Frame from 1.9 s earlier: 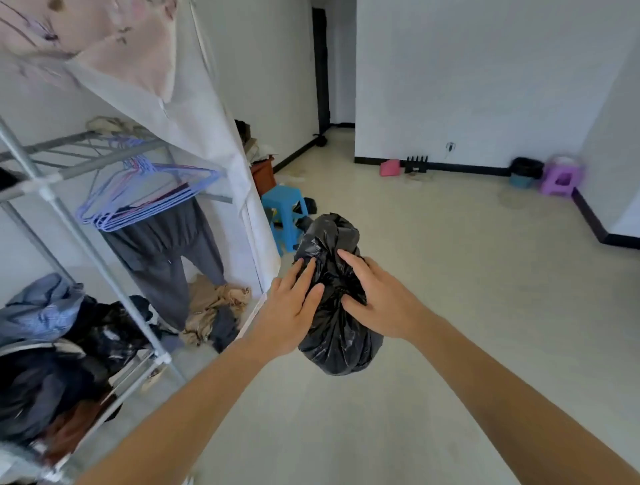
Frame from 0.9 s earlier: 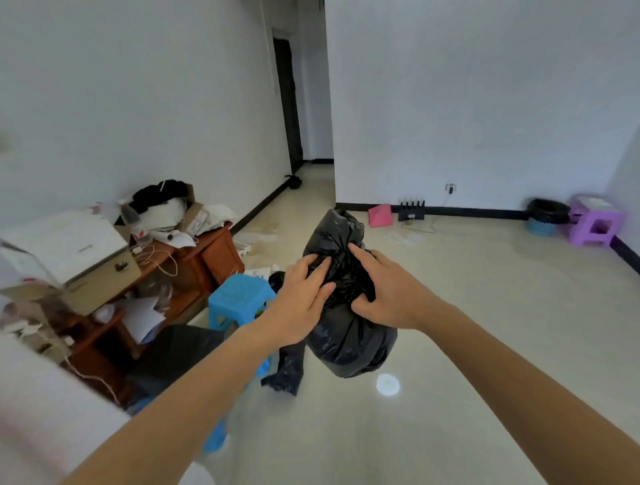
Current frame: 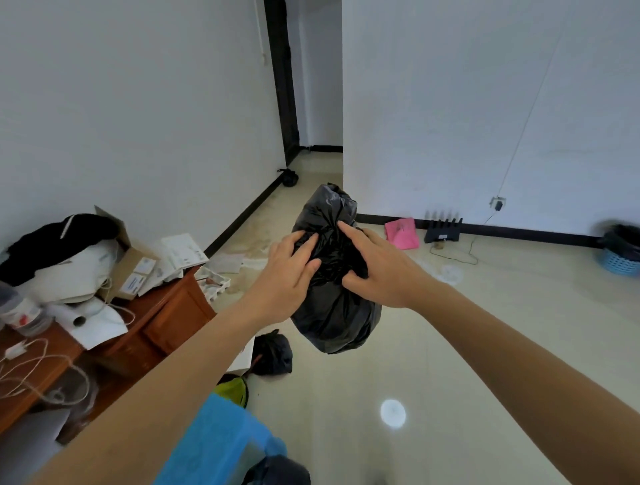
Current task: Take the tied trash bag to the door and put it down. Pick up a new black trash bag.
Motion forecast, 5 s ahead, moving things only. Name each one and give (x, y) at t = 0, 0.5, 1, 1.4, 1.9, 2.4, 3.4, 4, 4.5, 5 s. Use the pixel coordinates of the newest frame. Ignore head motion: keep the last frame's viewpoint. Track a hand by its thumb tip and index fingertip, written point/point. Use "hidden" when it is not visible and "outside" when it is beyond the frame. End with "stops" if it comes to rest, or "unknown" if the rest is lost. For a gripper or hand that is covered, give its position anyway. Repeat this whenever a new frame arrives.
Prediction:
full tied black trash bag: (332, 272) (311, 166) (295, 130) (303, 119) (292, 106) (289, 97) (288, 153) (283, 174) stops
left hand: (315, 257)/(313, 230) (301, 160)/(297, 151) (288, 127)/(286, 124) (294, 125)/(297, 114) (284, 112)/(285, 101) (284, 101)/(284, 93) (284, 155)/(283, 152) (280, 176)/(277, 175) (278, 135)/(276, 134) (263, 74)/(260, 68)
right hand: (342, 270)/(340, 215) (315, 163)/(311, 139) (296, 128)/(294, 113) (305, 120)/(304, 106) (295, 105)/(292, 94) (292, 97)/(290, 88) (291, 152)/(291, 151) (288, 175)/(287, 172) (286, 136)/(286, 134) (271, 74)/(270, 68)

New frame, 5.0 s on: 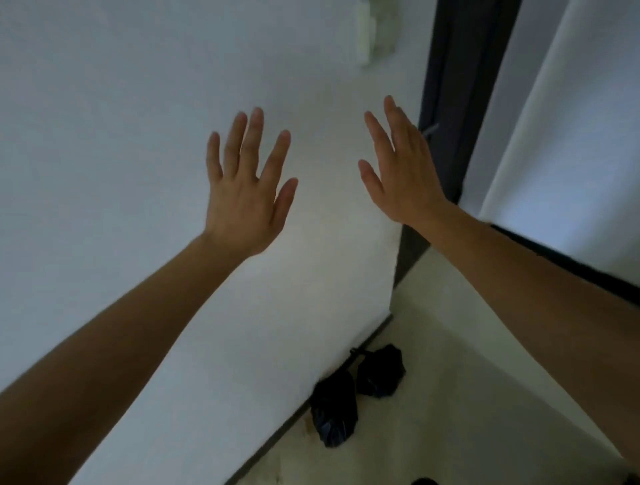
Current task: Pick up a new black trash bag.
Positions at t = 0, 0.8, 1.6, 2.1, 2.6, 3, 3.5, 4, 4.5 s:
right hand: (363, 159)/(375, 113) outside unknown

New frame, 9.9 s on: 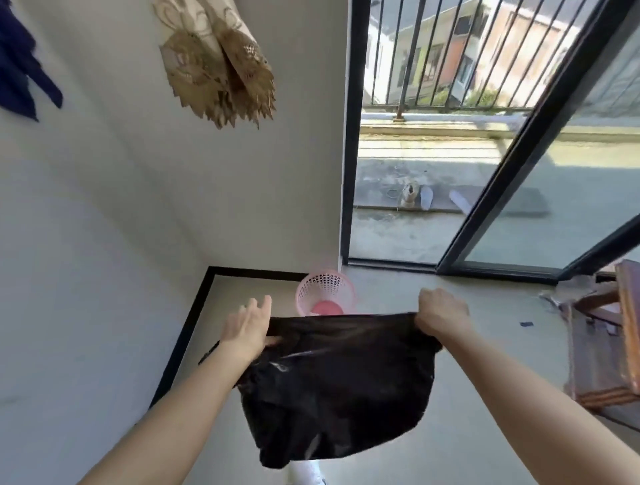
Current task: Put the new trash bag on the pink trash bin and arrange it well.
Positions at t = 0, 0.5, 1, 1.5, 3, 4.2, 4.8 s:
empty black trash bag: (335, 385) (340, 287) (331, 280) (327, 310) (319, 295) (326, 290) (325, 290)
left hand: (277, 336)/(261, 305) (314, 245)/(306, 250) (309, 268)/(308, 258) (309, 300)/(312, 294) (305, 275)/(297, 282) (304, 274)/(297, 274) (292, 302)/(294, 304)
right hand: (427, 311)/(424, 301) (384, 243)/(373, 231) (350, 272)/(354, 263) (333, 308)/(330, 300) (340, 296)/(344, 293) (349, 284)/(359, 282) (347, 316)/(346, 311)

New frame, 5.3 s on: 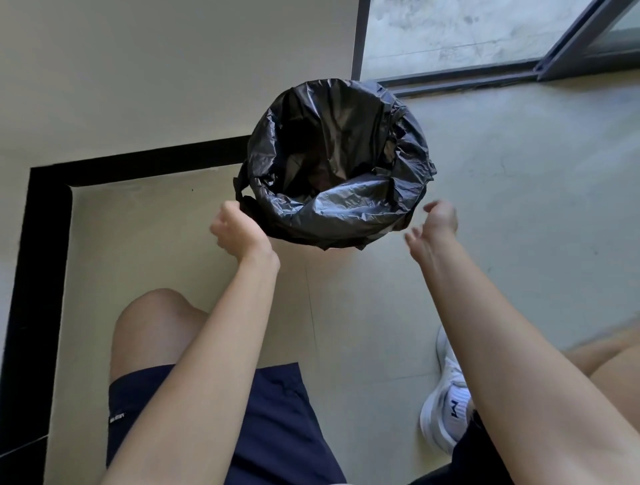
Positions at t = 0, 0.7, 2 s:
empty black trash bag: (337, 163) (311, 161) (291, 174)
left hand: (241, 203)/(243, 210) (280, 158)/(266, 133) (228, 207)/(205, 167)
right hand: (420, 209)/(419, 206) (364, 193)/(357, 195) (313, 170)/(304, 152)

